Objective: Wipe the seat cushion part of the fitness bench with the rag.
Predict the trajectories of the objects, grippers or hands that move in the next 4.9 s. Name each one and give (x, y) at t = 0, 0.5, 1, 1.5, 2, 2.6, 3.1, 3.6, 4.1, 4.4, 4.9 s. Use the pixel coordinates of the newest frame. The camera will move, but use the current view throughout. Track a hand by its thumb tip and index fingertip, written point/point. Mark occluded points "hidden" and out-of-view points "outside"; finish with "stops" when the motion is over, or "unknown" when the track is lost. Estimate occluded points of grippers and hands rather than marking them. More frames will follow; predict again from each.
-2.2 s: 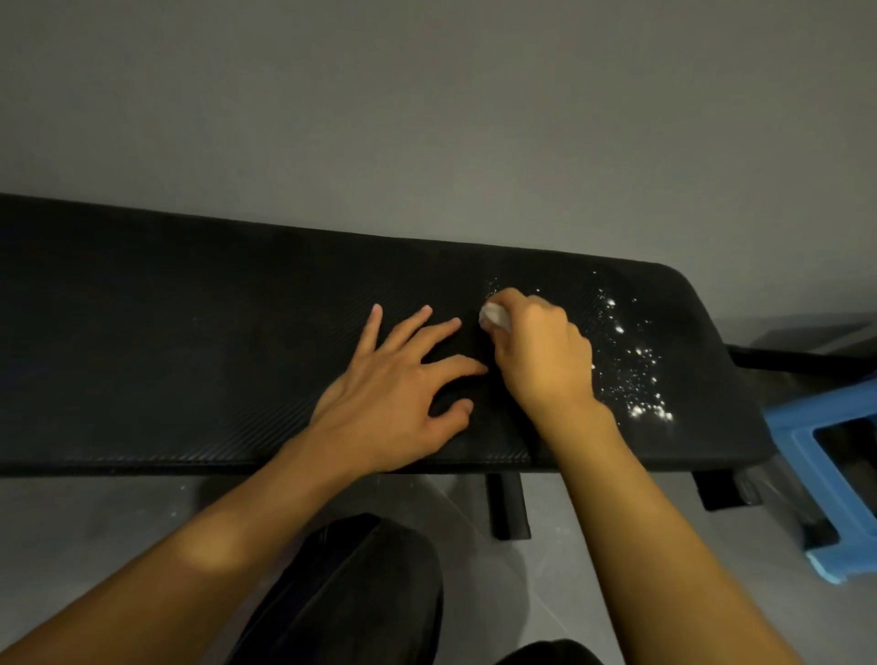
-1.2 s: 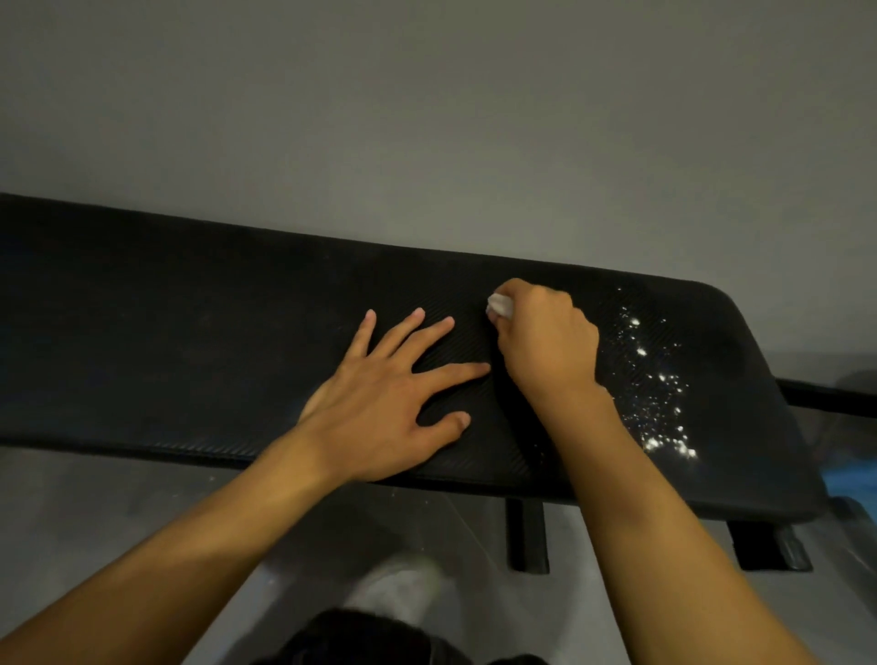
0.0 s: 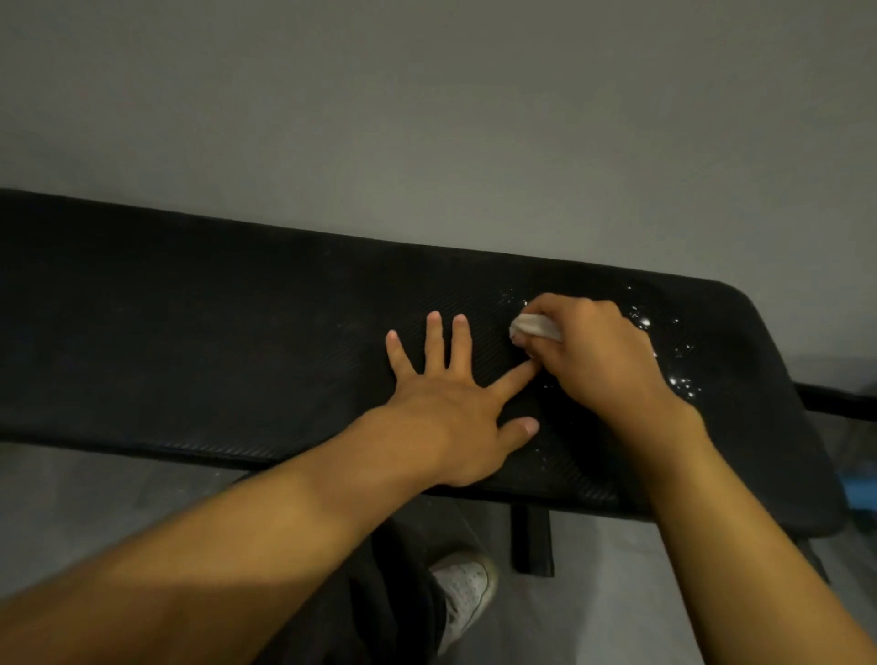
grey-white rag: (536, 328) (531, 296) (524, 282) (496, 288) (562, 405) (573, 392) (565, 335) (559, 299) (556, 297) (574, 331) (599, 419)
left hand: (531, 417)/(536, 351) (528, 415)/(542, 349) (523, 413)/(540, 349) (519, 412)/(534, 350) (524, 428)/(519, 337) (518, 402)/(537, 345) (520, 394)/(527, 333) (535, 391)/(532, 328) (541, 383)/(525, 324) stops
right hand: (517, 328)/(518, 319) (522, 296)/(525, 286) (515, 285)/(516, 275) (485, 293)/(486, 275) (538, 413)/(533, 395) (550, 391)/(550, 378) (561, 325)/(569, 332) (554, 300)/(558, 291) (542, 300)/(547, 290) (562, 333)/(572, 325) (580, 409)/(584, 406)

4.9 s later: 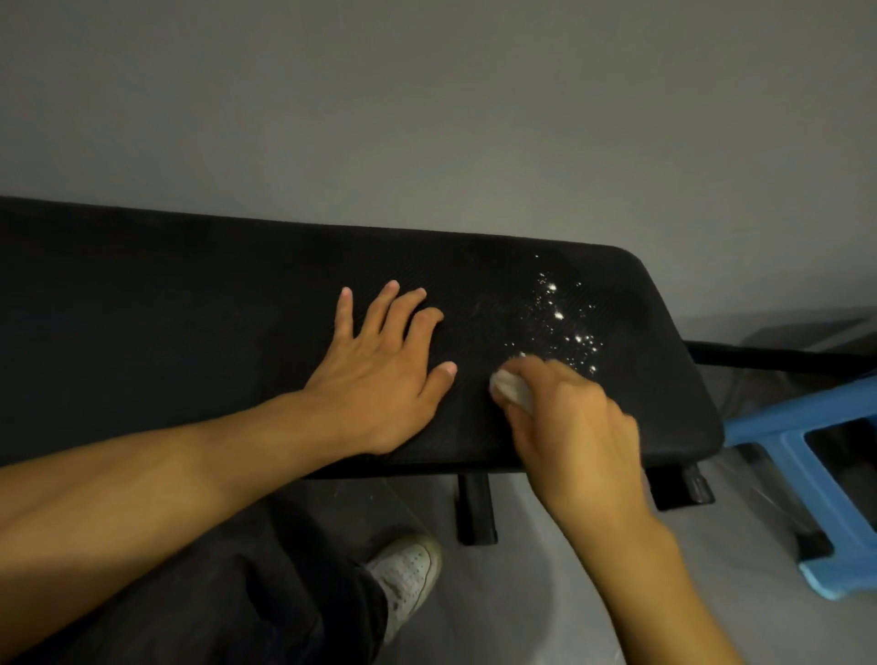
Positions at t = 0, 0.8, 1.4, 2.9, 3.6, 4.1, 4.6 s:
grey-white rag: (513, 388) (535, 374) (542, 367) (606, 379) (594, 374) (588, 396) (589, 417)
left hand: (452, 361)/(437, 305) (484, 378)/(485, 317) (490, 377)/(491, 312) (542, 409)/(533, 335) stops
right hand: (493, 380)/(499, 378) (514, 370)/(519, 365) (523, 363)/(524, 355) (594, 376)/(604, 368) (579, 373)/(588, 361) (567, 396)/(573, 383) (563, 419)/(563, 404)

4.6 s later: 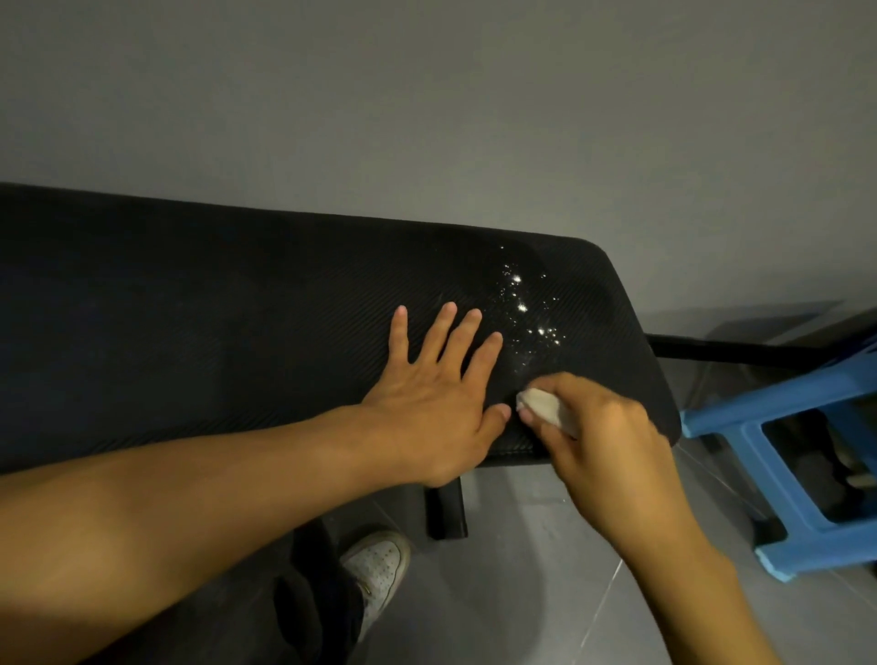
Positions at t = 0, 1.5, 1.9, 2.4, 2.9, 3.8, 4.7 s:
grey-white rag: (547, 409) (534, 341) (539, 356) (579, 310) (554, 282) (521, 287) (530, 307)
right hand: (520, 411)/(522, 396) (514, 343)/(519, 333) (522, 360)/(522, 349) (565, 311)/(572, 304) (546, 287)/(554, 280) (514, 294)/(515, 282) (519, 312)/(519, 302)

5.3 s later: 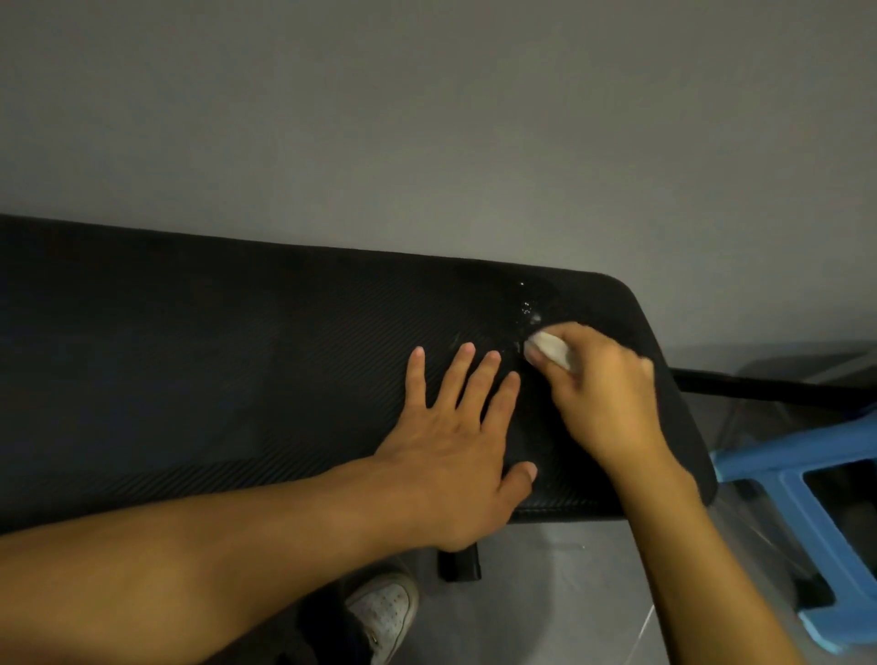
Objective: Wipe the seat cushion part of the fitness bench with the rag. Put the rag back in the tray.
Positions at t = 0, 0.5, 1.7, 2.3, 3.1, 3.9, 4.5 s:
grey-white rag: (552, 348) (545, 319) (530, 386) (560, 406) (540, 466) (471, 274) (559, 383)
left hand: (530, 459)/(513, 365) (530, 456)/(514, 364) (521, 472)/(526, 390) (518, 474)/(507, 387) (523, 495)/(500, 378) (525, 492)/(500, 381) (527, 366)/(531, 323)
right hand: (534, 347)/(533, 335) (526, 320)/(527, 313) (513, 389)/(503, 376) (542, 409)/(538, 394) (524, 468)/(517, 455) (457, 275)/(457, 266) (573, 358)/(579, 322)

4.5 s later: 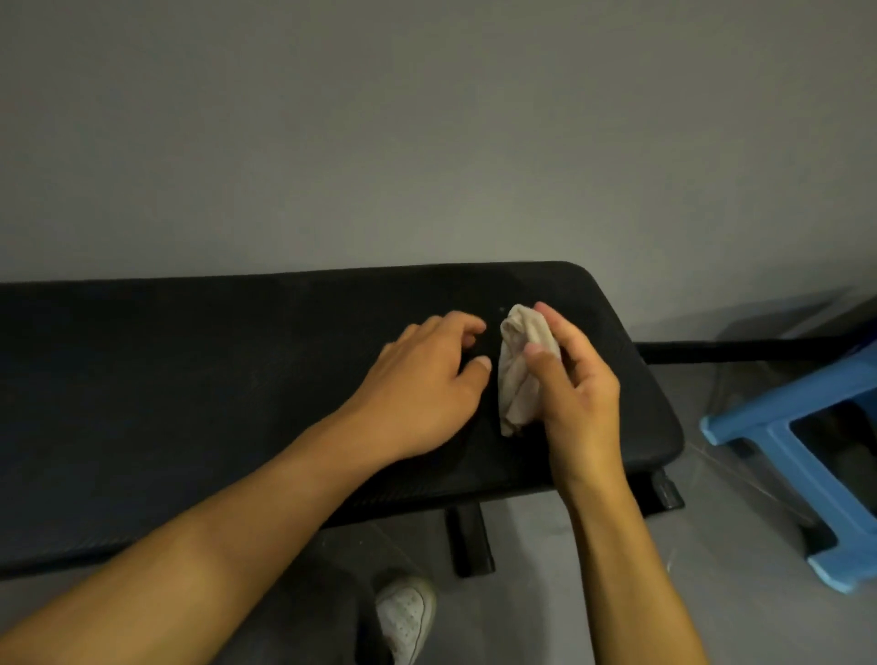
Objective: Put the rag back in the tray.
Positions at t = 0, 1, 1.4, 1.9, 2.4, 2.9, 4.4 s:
grey-white rag: (522, 365) hidden hidden hidden hidden hidden outside

